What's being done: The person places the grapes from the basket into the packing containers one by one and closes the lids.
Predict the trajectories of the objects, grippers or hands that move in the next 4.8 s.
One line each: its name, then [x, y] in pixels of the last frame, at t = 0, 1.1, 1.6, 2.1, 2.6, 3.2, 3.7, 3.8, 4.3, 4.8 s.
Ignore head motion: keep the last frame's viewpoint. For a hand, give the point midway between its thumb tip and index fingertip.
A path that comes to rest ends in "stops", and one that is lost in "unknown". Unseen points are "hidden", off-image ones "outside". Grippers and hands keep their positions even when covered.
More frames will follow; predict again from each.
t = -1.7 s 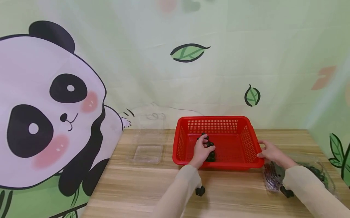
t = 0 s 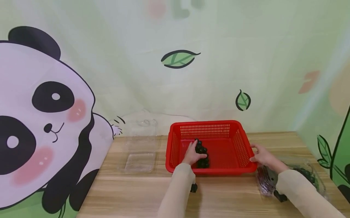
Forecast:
left hand: [198, 143] [202, 150] [201, 151] [201, 152] [201, 152] [201, 153] [201, 153] [201, 152] [201, 149] [200, 145]

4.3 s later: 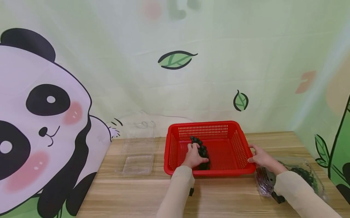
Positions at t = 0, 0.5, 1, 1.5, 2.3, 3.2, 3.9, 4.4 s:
bunch of dark grapes: [202, 152] [201, 150] [200, 149] [200, 148] [198, 143] [189, 135] [180, 133] [168, 134]
left hand: [200, 150] [198, 146] [197, 145] [197, 143] [196, 138] [186, 130] [178, 129] [167, 131]

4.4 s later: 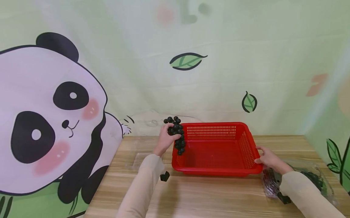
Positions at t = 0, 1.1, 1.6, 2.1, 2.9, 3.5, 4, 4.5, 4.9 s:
bunch of dark grapes: [177, 132] [151, 139] [145, 145] [145, 150] [146, 156] [147, 158] stops
left hand: [176, 129] [151, 136] [146, 141] [146, 145] [147, 151] [147, 153] stops

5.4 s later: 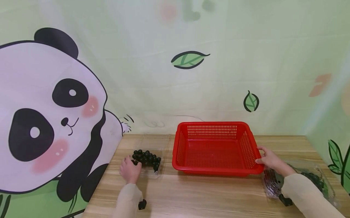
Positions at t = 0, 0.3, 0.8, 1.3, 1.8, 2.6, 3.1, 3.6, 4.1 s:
bunch of dark grapes: [147, 159] [147, 159] [147, 159] [147, 159] [147, 164] [149, 169] [150, 172] [151, 174] [152, 175]
small clear plastic clamshell container: [148, 160] [148, 161] [148, 161] [148, 163] [149, 165] [152, 170] [152, 172] stops
left hand: [136, 156] [134, 158] [135, 161] [134, 163] [134, 167] [136, 174] [138, 177] [139, 180] [140, 182]

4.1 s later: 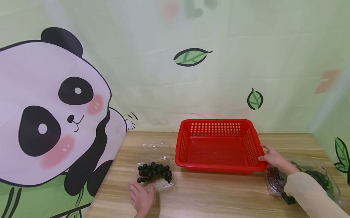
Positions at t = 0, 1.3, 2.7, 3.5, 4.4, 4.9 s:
left hand: [144, 178] [129, 161] [134, 154] [135, 153] [136, 151] [132, 150]
right hand: [251, 149] [224, 144] [178, 171] [171, 176] stops

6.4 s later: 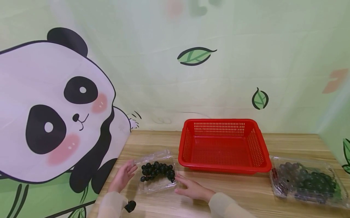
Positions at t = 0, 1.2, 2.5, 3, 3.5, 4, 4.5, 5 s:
left hand: [134, 157] [136, 171] [141, 178] stops
right hand: [173, 177] [173, 175] [174, 169] [173, 172] stops

